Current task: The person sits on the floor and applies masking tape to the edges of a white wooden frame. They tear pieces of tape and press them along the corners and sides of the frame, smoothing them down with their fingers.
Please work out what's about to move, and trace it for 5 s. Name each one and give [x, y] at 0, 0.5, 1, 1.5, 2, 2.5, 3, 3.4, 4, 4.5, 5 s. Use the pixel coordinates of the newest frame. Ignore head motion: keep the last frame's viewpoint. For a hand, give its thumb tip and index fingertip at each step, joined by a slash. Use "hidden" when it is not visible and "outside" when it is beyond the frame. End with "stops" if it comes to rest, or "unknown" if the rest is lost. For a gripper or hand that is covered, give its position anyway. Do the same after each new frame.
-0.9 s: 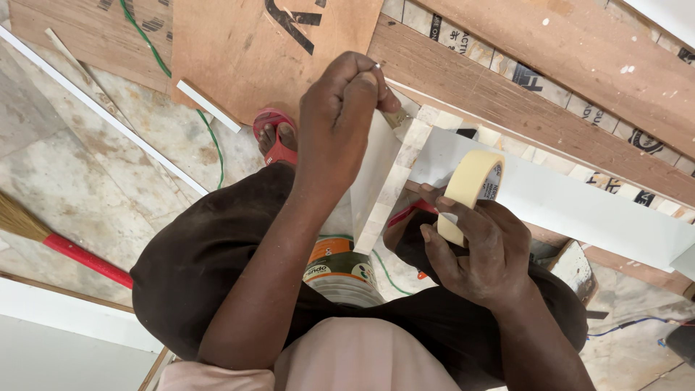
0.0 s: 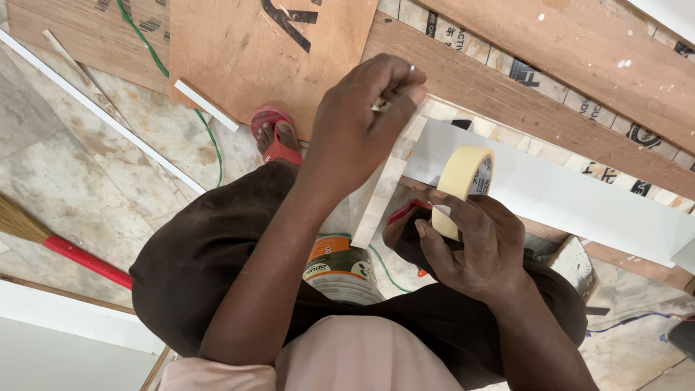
masking tape roll: [462, 190] [465, 260] [371, 305] hidden hidden hidden hidden hidden hidden [305, 231] [305, 231]
short white-faced wood strip: [206, 104] [206, 104] [206, 104] [240, 116] [239, 150] [275, 200] stops
green electric cord: [208, 133] [208, 133] [208, 133] [208, 133] [208, 133] [241, 145] [172, 188] [183, 150] stops
plywood board with black lettering: [269, 52] [269, 52] [269, 52] [269, 52] [269, 52] [269, 52] [269, 52] [207, 120] [169, 125] [242, 94] [232, 91]
left hand: [411, 93]/[409, 85] [328, 84]/[345, 105] outside/[27, 228] [278, 128]/[264, 131] [268, 158]/[252, 154] [266, 165]/[254, 158] [146, 175]/[120, 181] [243, 101]/[221, 99] [228, 95]/[195, 87] [235, 87]/[216, 86] [217, 72]/[201, 67]
right hand: [420, 217]/[445, 197] [432, 229]/[466, 217] [388, 258]/[383, 250] [352, 254]/[352, 246] [324, 233]/[319, 222] [317, 229]/[310, 215] [311, 228]/[304, 211] [301, 230]/[295, 211] [312, 240]/[312, 212] [333, 160]/[355, 138] [330, 158]/[348, 135]

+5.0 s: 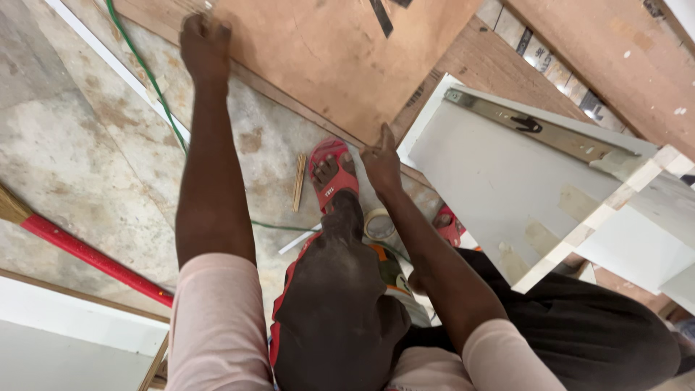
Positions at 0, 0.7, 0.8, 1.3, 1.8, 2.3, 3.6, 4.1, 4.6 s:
plywood board with black lettering: [342, 49] [326, 56] [331, 55] outside outside outside outside [524, 384] [524, 388]
left hand: [228, 26]/[204, 17] [182, 3]/outside outside outside/[57, 222] [344, 365]/[336, 336] outside outside outside outside
right hand: [367, 148]/[387, 123] [372, 140]/[366, 133] [369, 130]/[366, 118] [493, 348]/[502, 244] outside/[660, 390] outside outside outside [669, 373]/[694, 374]

